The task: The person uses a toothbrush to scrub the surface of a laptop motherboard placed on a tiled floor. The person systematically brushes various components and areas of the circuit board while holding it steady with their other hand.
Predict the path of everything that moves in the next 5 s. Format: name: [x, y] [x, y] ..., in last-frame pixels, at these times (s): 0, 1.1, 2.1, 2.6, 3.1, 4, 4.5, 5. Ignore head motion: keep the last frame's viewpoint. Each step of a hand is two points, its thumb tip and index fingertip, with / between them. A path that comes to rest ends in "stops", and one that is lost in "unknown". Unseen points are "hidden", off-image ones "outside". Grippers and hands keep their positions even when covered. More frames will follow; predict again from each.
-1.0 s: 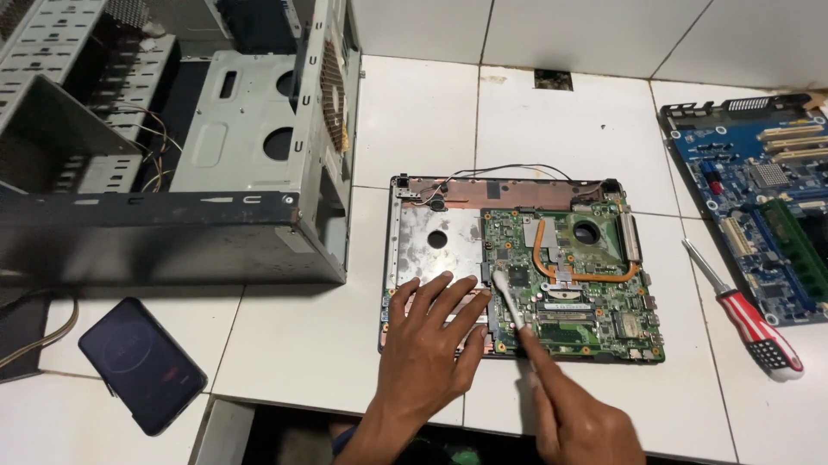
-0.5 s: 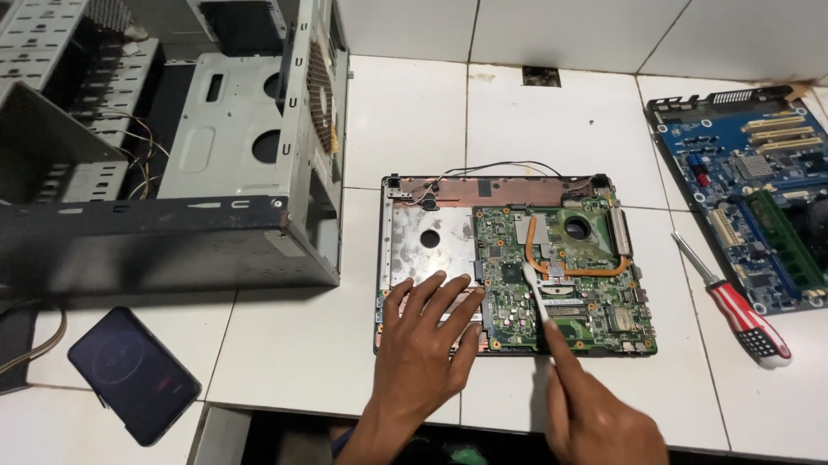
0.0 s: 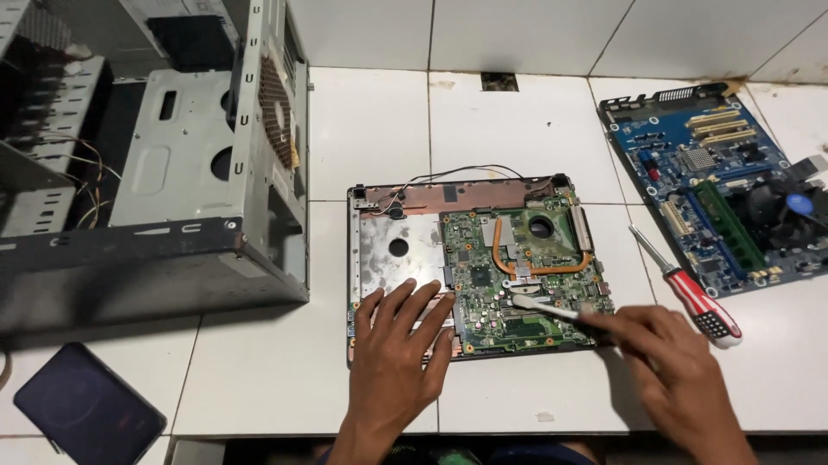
white toothbrush: [564, 313] [569, 315] [606, 335] [646, 354] [634, 353] [649, 358] [565, 359] [529, 359]
right hand: [646, 352]/[600, 311] [629, 337]/[603, 314] [675, 363]/[641, 341] [713, 376]/[678, 351] [690, 373]/[667, 351] [720, 375]/[687, 352] [619, 376]/[595, 357] [565, 385]/[545, 362]

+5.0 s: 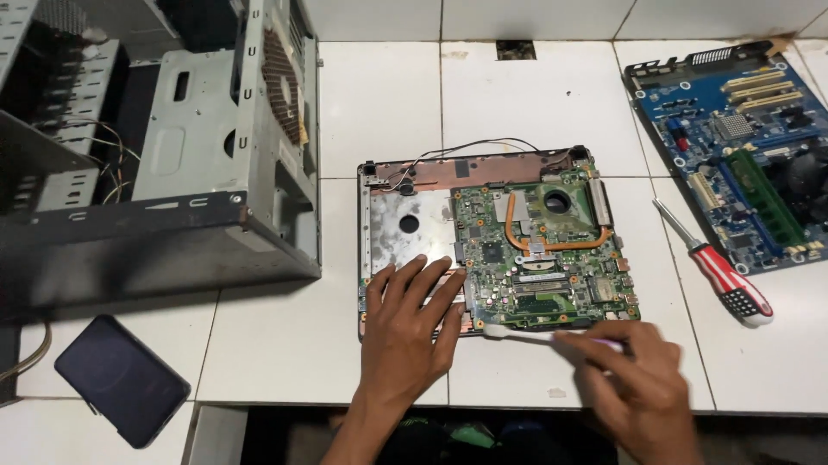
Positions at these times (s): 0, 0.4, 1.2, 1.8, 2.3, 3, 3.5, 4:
white toothbrush: [541, 337] [509, 347] [425, 325] [413, 302] [412, 298] [467, 300] [470, 324] [440, 321]
left hand: [460, 304]/[463, 275] [444, 306]/[450, 279] [349, 321]/[350, 299] [341, 327]/[351, 301] [343, 325]/[352, 300] [364, 323]/[354, 300] stops
right hand: [578, 364]/[557, 341] [573, 387]/[531, 351] [471, 354]/[446, 322] [467, 347]/[428, 308] [468, 338]/[431, 299] [534, 344]/[493, 297] [533, 364]/[492, 323] [496, 359]/[457, 322]

